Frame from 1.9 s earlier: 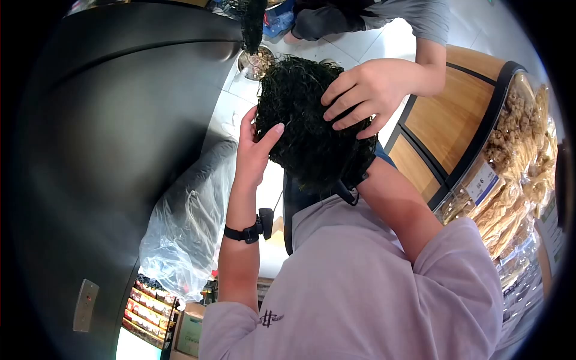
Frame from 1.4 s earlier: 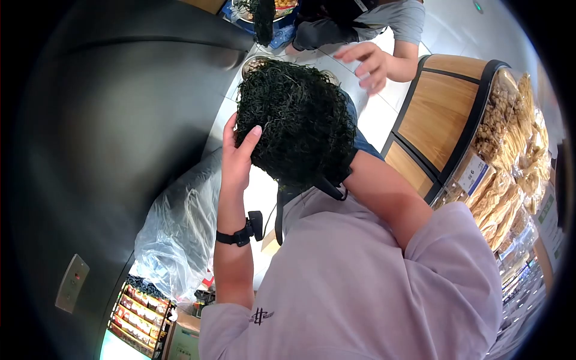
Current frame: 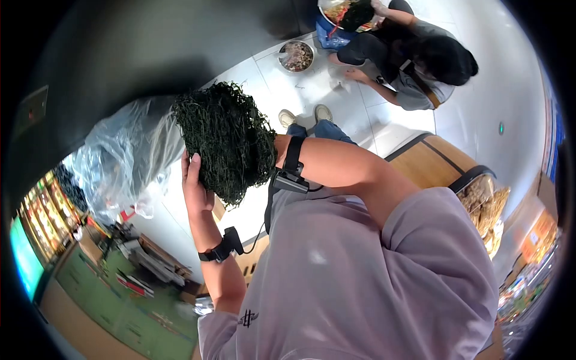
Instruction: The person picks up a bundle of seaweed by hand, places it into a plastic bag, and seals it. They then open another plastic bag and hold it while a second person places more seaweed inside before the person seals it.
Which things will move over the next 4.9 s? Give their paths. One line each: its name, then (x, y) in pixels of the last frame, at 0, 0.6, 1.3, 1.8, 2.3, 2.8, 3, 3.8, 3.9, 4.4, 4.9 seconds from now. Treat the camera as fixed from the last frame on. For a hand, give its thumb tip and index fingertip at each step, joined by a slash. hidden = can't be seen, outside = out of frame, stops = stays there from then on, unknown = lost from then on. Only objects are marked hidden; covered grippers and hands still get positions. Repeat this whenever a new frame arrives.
bundle of dark green seaweed: (225, 141) (180, 210) (134, 232) (97, 194) (92, 195) (92, 204) (94, 201) (97, 201) (95, 208) (91, 224) (93, 225)
left hand: (196, 153)/(195, 140) (164, 223)/(163, 207) (130, 247)/(133, 236) (93, 215)/(97, 201) (88, 201)/(94, 190) (89, 199)/(95, 194) (92, 196)/(98, 193) (99, 200)/(96, 194) (94, 206)/(93, 200) (97, 235)/(86, 218) (102, 231)/(85, 222)
right hand: (221, 168)/(196, 144) (176, 225)/(153, 218) (136, 234)/(121, 231) (113, 188)/(100, 186) (86, 194)/(88, 188) (84, 212)/(87, 203) (88, 208)/(90, 203) (89, 209)/(91, 203) (88, 213)/(90, 207) (85, 217)/(88, 214) (87, 217)/(88, 219)

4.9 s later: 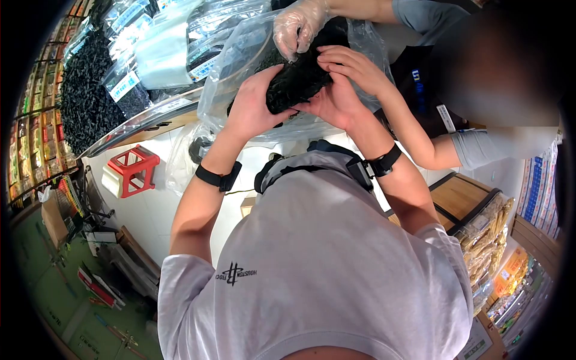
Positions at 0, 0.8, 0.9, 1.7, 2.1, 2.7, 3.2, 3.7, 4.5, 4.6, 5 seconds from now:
bundle of dark green seaweed: (292, 83) (299, 80) (300, 80) (291, 74) (288, 58) (298, 71) (298, 78) (291, 64) (287, 64) stops
left hand: (292, 107)/(283, 64) (287, 107)/(290, 61) (287, 108)/(290, 62) (254, 56)/(226, 30) (233, 59)/(218, 33) (254, 51)/(261, 52) (262, 61)/(268, 62) (255, 58)/(251, 48) (262, 61)/(256, 48) (265, 63)/(263, 52) (255, 62)/(248, 56)
right hand: (323, 58)/(297, 64) (330, 74)/(315, 69) (329, 75)/(315, 70) (330, 75)/(319, 70) (334, 73)/(324, 68) (340, 75)/(329, 67) (341, 78)/(326, 72) (348, 53)/(328, 53) (317, 53)/(321, 47) (318, 53)/(328, 47) (321, 57)/(323, 60)

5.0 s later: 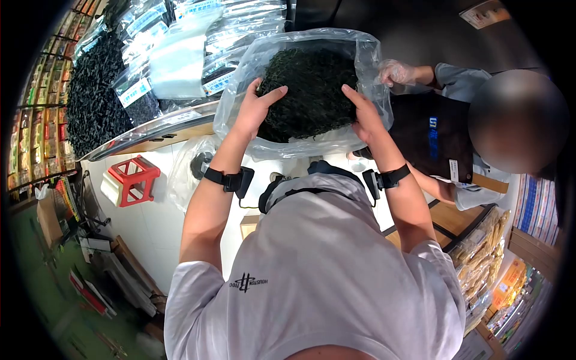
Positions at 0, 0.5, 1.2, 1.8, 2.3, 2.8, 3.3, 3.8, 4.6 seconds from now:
bundle of dark green seaweed: (309, 93) (309, 92) (315, 81) (313, 82) (315, 86) (315, 85) (310, 89) (309, 86) (309, 77)
left hand: (282, 85)/(271, 78) (282, 78)/(290, 83) (286, 61)/(297, 66) (292, 75)/(288, 73) (298, 77)/(287, 75) (300, 65)/(293, 63) (296, 81)/(290, 68) (296, 74)/(295, 71) (302, 86)/(278, 70)
right hand: (344, 86)/(342, 87) (338, 87)/(335, 81) (345, 73)/(334, 75) (340, 82)/(337, 73) (354, 74)/(357, 78) (365, 65)/(348, 72) (356, 65)/(338, 65) (350, 58)/(329, 61) (318, 80)/(335, 73)

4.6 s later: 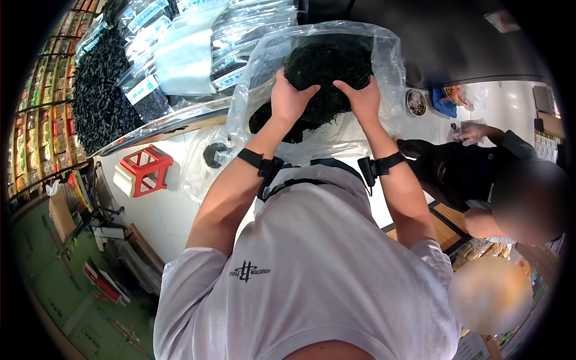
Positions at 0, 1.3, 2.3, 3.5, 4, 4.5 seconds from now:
bundle of dark green seaweed: (327, 76) (328, 70) (331, 70) (330, 79) (309, 75) (304, 78)
left hand: (319, 87)/(292, 67) (337, 84)/(307, 69) (332, 81)/(312, 68) (324, 96)/(305, 63) (304, 105)/(284, 72) (298, 106)/(276, 77)
right hand: (336, 80)/(355, 72) (329, 90)/(351, 71) (325, 111)/(327, 86) (358, 82)/(361, 70) (284, 15)/(289, 14) (299, 2)/(313, 10)

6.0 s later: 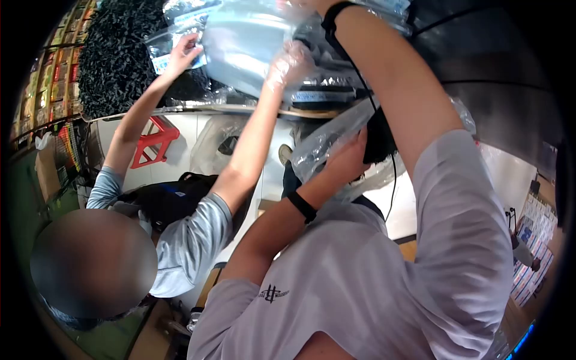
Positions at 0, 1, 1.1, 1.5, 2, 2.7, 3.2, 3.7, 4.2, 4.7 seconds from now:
bundle of dark green seaweed: (378, 139) (386, 131) (386, 128) (381, 120) (385, 111) (382, 93) (388, 98) (374, 93) (368, 82) (366, 81)
left hand: (369, 162)/(364, 121) (368, 151)/(361, 109) (368, 149)/(362, 108) (366, 136)/(362, 100) (372, 123)/(370, 88) (381, 112)/(367, 80) (383, 118)/(378, 79) (372, 111)/(356, 76) (366, 101)/(361, 77) (350, 92)/(348, 73)
right hand: outside (230, 49)/(234, 55) (239, 56)/(241, 56) (466, 143)/(458, 126) (447, 153)/(443, 132) (392, 103)/(397, 64) (391, 113)/(393, 74) (441, 123)/(436, 108) (266, 104)/(266, 67) (232, 109)/(258, 57)

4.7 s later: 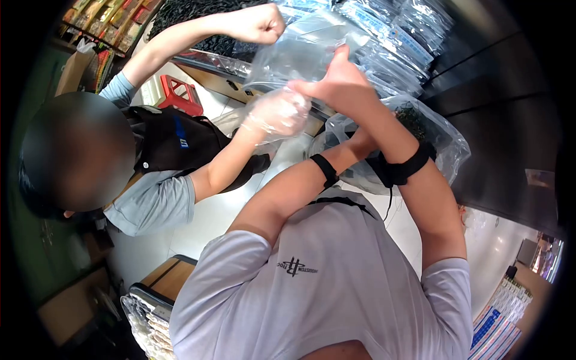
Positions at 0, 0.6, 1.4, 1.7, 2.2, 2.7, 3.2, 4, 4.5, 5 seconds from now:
bundle of dark green seaweed: (409, 124) (416, 142) (409, 164) (425, 219) (427, 251) (448, 210) (425, 159) (488, 236) (461, 200) (436, 213)
small clear plastic bag: (297, 54) (329, 56) (424, 108) (475, 175) (499, 323) outside (419, 261) (422, 222) (422, 208) (426, 215)
left hand: (392, 128)/(396, 111) (403, 150)/(404, 121) (395, 174)/(405, 126) (400, 227)/(431, 187) (416, 259)/(458, 223) (429, 235)/(455, 168) (417, 191)/(421, 140) (461, 263)/(496, 214) (442, 219)/(465, 170) (423, 221)/(446, 192)
right hand: (295, 79)/(335, 52) (348, 85)/(351, 94) (453, 119)/(451, 126) (502, 195)/(497, 197) (508, 343)/(506, 334) (493, 357)/(486, 355) (419, 246)/(419, 250) (436, 209)/(442, 205) (447, 187)/(447, 187) (448, 191)/(445, 200)

